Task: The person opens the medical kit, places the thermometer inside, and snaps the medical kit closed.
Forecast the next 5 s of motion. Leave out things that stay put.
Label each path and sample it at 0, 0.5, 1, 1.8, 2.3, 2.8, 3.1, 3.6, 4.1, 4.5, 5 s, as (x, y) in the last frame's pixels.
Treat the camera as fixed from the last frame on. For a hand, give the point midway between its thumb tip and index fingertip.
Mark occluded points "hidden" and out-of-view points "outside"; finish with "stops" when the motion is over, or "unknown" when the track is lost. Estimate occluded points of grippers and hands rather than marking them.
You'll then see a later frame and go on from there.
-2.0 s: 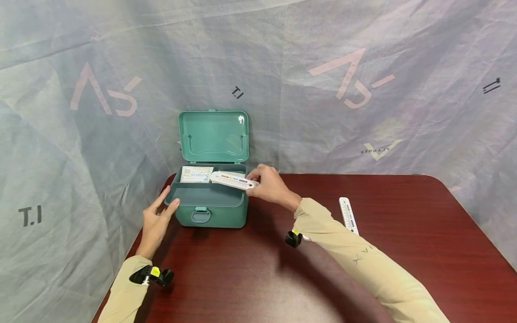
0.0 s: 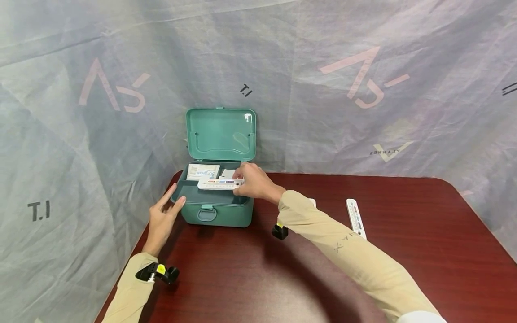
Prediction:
right hand: (235, 185) (231, 186) (230, 187) (231, 190) (232, 193) (235, 195) (234, 195) (233, 194) (235, 189) (239, 189) (251, 190)

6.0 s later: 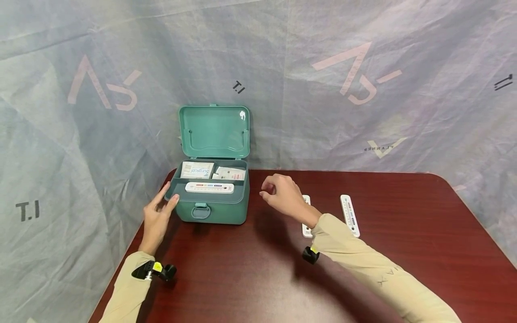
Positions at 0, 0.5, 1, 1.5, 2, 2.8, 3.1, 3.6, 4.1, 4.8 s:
right hand: (263, 193) (271, 195) (278, 199) (284, 203) (289, 207) (300, 214) (303, 217) (306, 221) (306, 229) (307, 228)

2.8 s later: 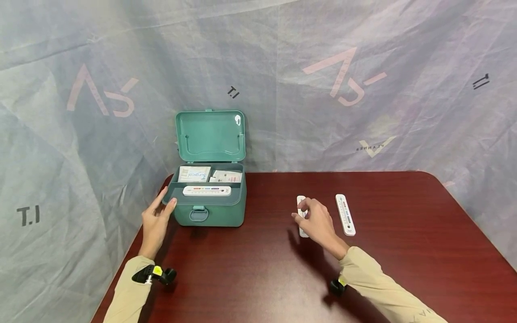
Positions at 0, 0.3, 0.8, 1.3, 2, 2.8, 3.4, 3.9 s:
white thermometer case: (302, 216) (302, 216) (302, 216) (302, 216) (303, 211) (298, 210) (293, 206) (289, 199)
right hand: (297, 212) (300, 216) (303, 219) (303, 227) (304, 227) (305, 230) (304, 230) (301, 228)

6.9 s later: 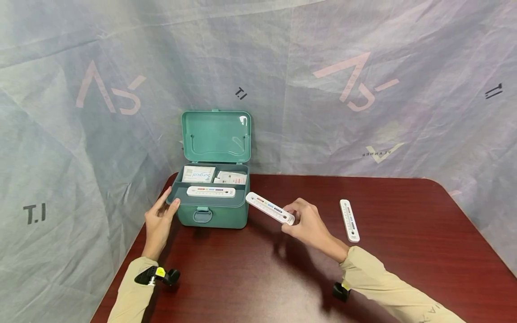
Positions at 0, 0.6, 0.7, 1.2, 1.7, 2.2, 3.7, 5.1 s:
white thermometer case: (270, 208) (267, 205) (265, 204) (256, 202) (249, 200) (245, 200) (226, 195) (213, 194)
right hand: (285, 221) (284, 218) (281, 216) (273, 213) (266, 210) (261, 208) (243, 200) (230, 196)

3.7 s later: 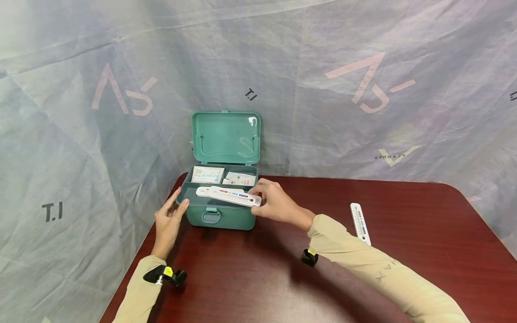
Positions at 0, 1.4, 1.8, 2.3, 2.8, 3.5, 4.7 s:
white thermometer case: (234, 196) (222, 195) (219, 198) stops
right hand: (252, 202) (238, 198) (235, 200) stops

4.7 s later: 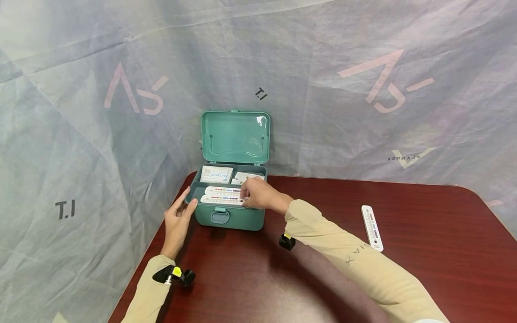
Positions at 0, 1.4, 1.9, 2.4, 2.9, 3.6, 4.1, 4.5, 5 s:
right hand: (243, 203) (257, 201) (265, 204) (274, 206) (282, 211) (294, 216) (305, 221) (313, 224) (320, 223)

